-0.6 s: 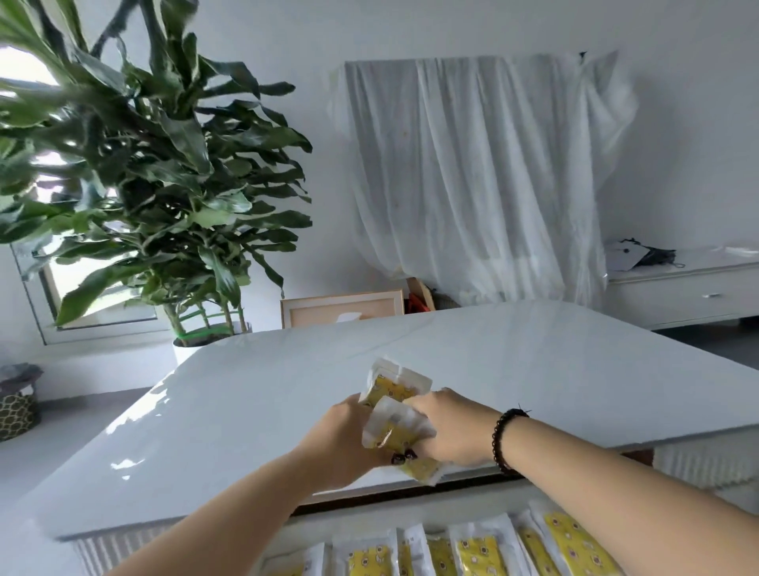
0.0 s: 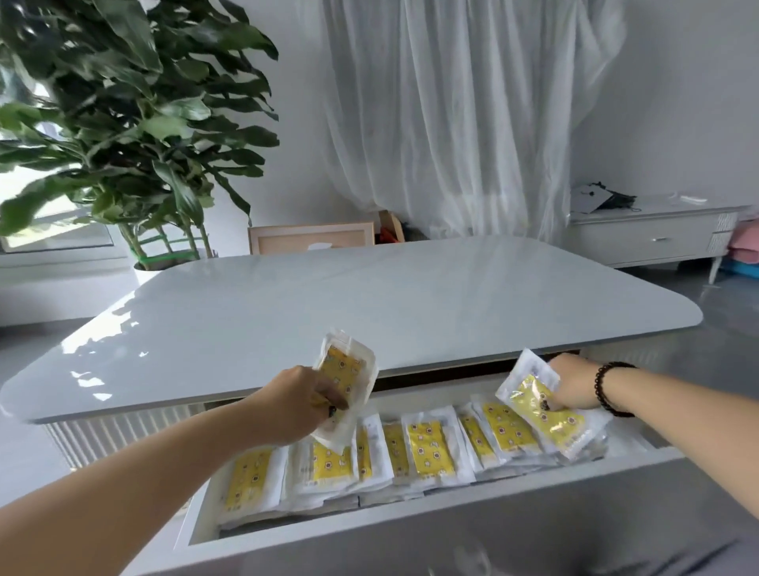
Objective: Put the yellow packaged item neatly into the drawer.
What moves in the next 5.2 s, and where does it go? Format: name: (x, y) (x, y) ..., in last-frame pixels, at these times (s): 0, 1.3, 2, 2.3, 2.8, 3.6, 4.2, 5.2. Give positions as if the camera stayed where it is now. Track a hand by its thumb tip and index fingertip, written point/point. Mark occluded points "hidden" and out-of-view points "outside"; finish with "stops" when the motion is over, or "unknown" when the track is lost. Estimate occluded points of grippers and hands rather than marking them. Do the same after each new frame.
yellow packet in clear-white wrapper: (342, 380) (418, 397) (372, 418) (406, 434) (388, 430) (368, 489) (368, 489) hidden
white coffee table drawer: (433, 493) (433, 493) (433, 493) (433, 493) (433, 493) (433, 493) (416, 489) (408, 423)
left hand: (322, 403)/(350, 409) (369, 440)/(399, 445) (370, 444)/(358, 425) (351, 440)/(348, 428) (320, 433)/(331, 414) (331, 485)/(333, 472) (332, 514)/(326, 451) (331, 385)/(310, 358)
right hand: (549, 407)/(560, 395) (560, 396)/(542, 391) (384, 407)/(393, 413) (423, 418)/(440, 417) (416, 428)/(427, 427) (379, 457)/(377, 466) (384, 505)/(361, 410) (384, 384)/(392, 357)

